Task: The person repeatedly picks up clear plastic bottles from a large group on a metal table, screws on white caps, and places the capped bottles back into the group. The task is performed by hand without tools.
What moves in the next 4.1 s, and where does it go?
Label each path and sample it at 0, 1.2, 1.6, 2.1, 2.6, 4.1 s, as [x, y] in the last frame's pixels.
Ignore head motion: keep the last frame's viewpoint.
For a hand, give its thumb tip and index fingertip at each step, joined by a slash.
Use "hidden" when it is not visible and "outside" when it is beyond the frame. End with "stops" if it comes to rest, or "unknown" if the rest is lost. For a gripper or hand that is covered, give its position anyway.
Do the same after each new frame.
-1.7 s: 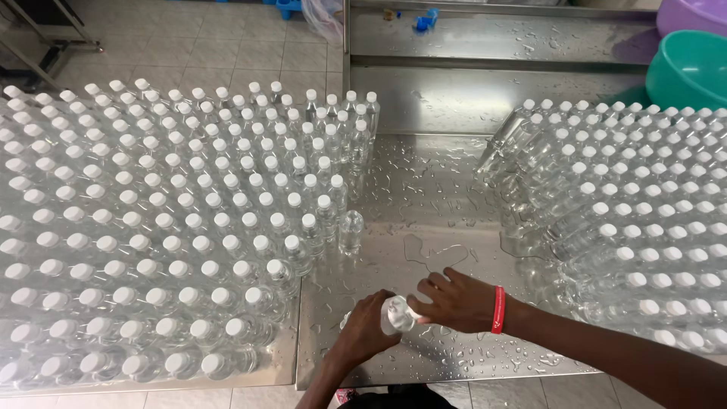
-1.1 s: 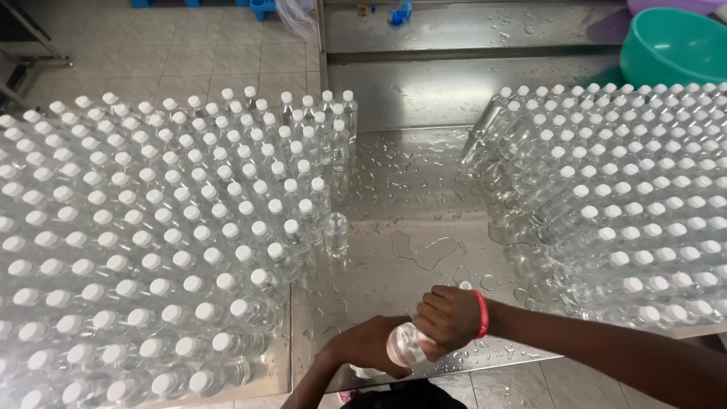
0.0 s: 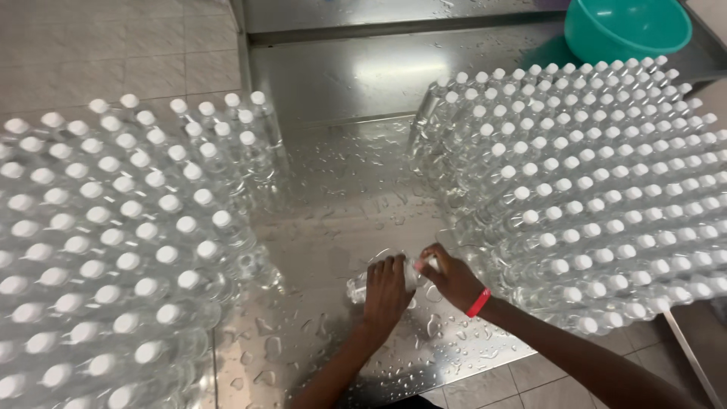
clear bottle with white cap: [386, 279] [421, 140] hidden hidden hidden hidden
clear bottle with white cap: [257, 160] [257, 160] [256, 162] [328, 259] [332, 315] [307, 381]
left hand: [413, 297]/[404, 265] [373, 341]/[349, 316] [345, 366]/[321, 345] [325, 393]/[308, 364] [320, 382]/[312, 353] [327, 398]/[314, 366]
right hand: [417, 272]/[421, 263] [403, 147]/[404, 130] [235, 175]/[267, 137] [328, 270]/[328, 273] [334, 325]/[332, 313] [320, 386]/[339, 354]

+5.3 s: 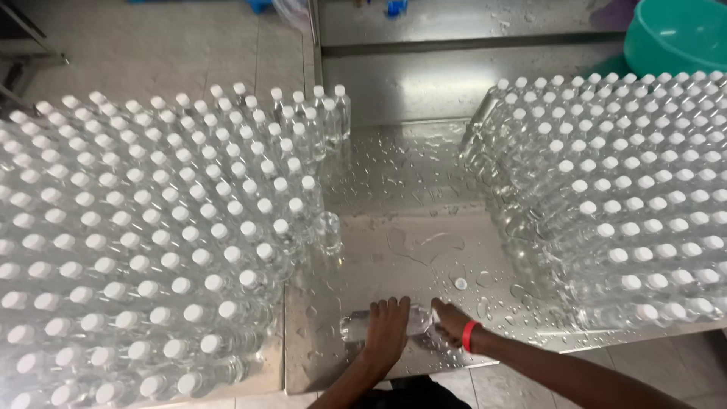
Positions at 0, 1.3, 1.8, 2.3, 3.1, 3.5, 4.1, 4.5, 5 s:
clear bottle with white cap: [384, 323] [519, 146] hidden hidden hidden hidden hidden hidden hidden
clear bottle with white cap: [342, 110] [342, 110] [343, 107] [403, 210] [388, 292] [371, 289] [378, 304] [379, 311] [391, 333]
left hand: [401, 335]/[406, 308] [406, 306]/[381, 281] unknown
right hand: [437, 306]/[443, 326] [521, 143]/[521, 132] [336, 130]/[333, 92] [402, 217]/[402, 208] [386, 302]/[384, 298] [365, 320]/[381, 283] [395, 317]/[403, 292] [397, 331]/[395, 294] [398, 351]/[410, 315]

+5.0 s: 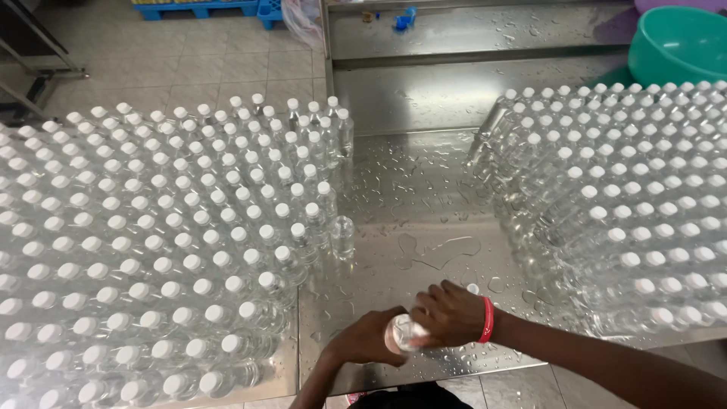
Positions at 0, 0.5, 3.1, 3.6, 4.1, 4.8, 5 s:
clear bottle with white cap: [403, 334] [432, 315] hidden hidden hidden hidden hidden
clear bottle with white cap: [344, 134] [344, 134] [404, 255] [405, 289] [406, 276] [378, 280] [385, 290]
left hand: [406, 368]/[413, 336] [429, 343]/[432, 308] [358, 360]/[340, 342] [354, 365]/[342, 346] [363, 351]/[353, 328] [405, 290]/[379, 269] [402, 308]/[381, 279]
right hand: [410, 352]/[421, 317] [442, 305]/[451, 300] [401, 263]/[395, 268] [399, 291]/[405, 286] [395, 293]/[402, 274] [394, 316]/[390, 279] [412, 299]/[397, 261]

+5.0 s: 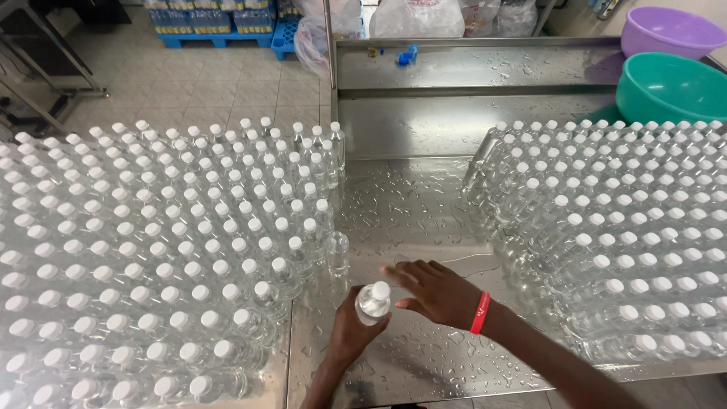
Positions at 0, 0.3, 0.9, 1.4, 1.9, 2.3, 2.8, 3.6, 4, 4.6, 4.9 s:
clear bottle with white cap: [374, 303] [385, 317] [387, 334] [401, 332] [411, 324] [453, 291] [534, 224] hidden hidden hidden hidden
clear bottle with white cap: [325, 220] [325, 220] [325, 220] [325, 220] [325, 220] hidden hidden [345, 221] [410, 268] [396, 295] [391, 292]
left hand: [391, 324]/[373, 295] [396, 341]/[386, 311] [391, 361]/[384, 341] [414, 358]/[396, 341] [425, 336]/[427, 310] [477, 307]/[471, 279] [410, 329]/[400, 305] [354, 400]/[332, 383] [346, 391]/[335, 371] [346, 389]/[340, 373] [360, 358]/[351, 338]
right hand: [399, 313]/[386, 275] [393, 319]/[416, 309] [400, 323]/[419, 329] [410, 310]/[435, 330] [454, 305]/[457, 320] [487, 287]/[488, 290] [530, 217]/[539, 211] [334, 240]/[342, 216] [406, 274]/[412, 277] [394, 301]/[399, 296] [388, 319]/[398, 291]

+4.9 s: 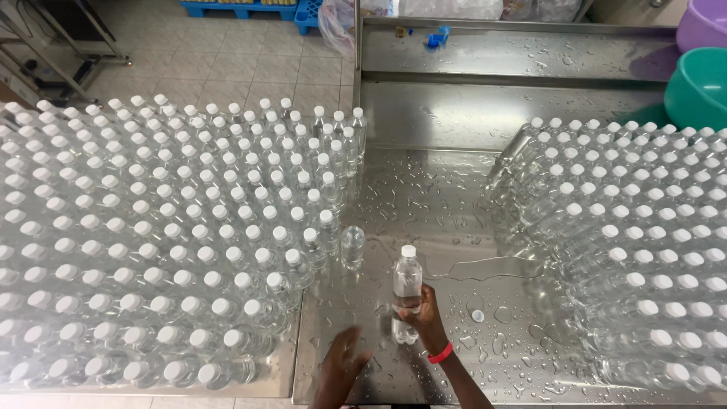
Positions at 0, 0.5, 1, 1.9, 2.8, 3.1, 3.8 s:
clear bottle with white cap: [407, 292] [369, 296] [379, 325] [370, 353] [471, 324] [519, 323] [568, 252]
left hand: [370, 356]/[361, 334] [399, 311]/[368, 283] [392, 348]/[381, 312] [378, 386]/[372, 354] [490, 343]/[475, 308] [526, 357]/[500, 301] [425, 364]/[405, 349]
right hand: [401, 319]/[412, 290] [366, 336]/[383, 291] [400, 335]/[399, 306] [386, 344]/[388, 321] [494, 311]/[492, 305] [527, 322]/[526, 310] [556, 248]/[565, 243]

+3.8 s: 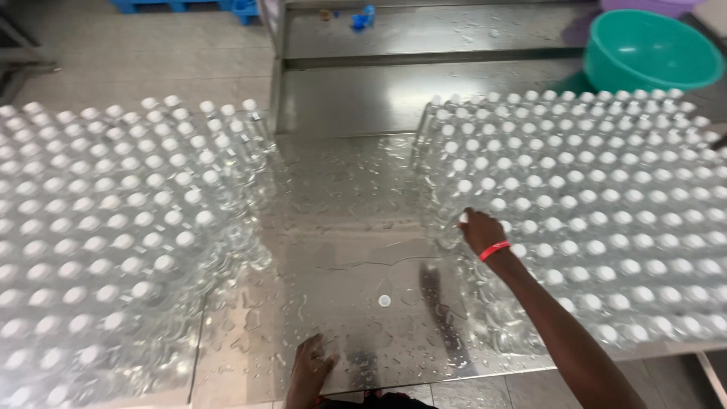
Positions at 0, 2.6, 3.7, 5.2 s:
clear bottle with white cap: hidden [253, 263] [290, 313] [271, 322]
left hand: [337, 356]/[324, 343] outside [269, 387]/[275, 372] [303, 345]/[294, 309]
right hand: [458, 227]/[467, 220] [248, 285]/[254, 270] [299, 330]/[314, 330] [305, 308]/[335, 316]

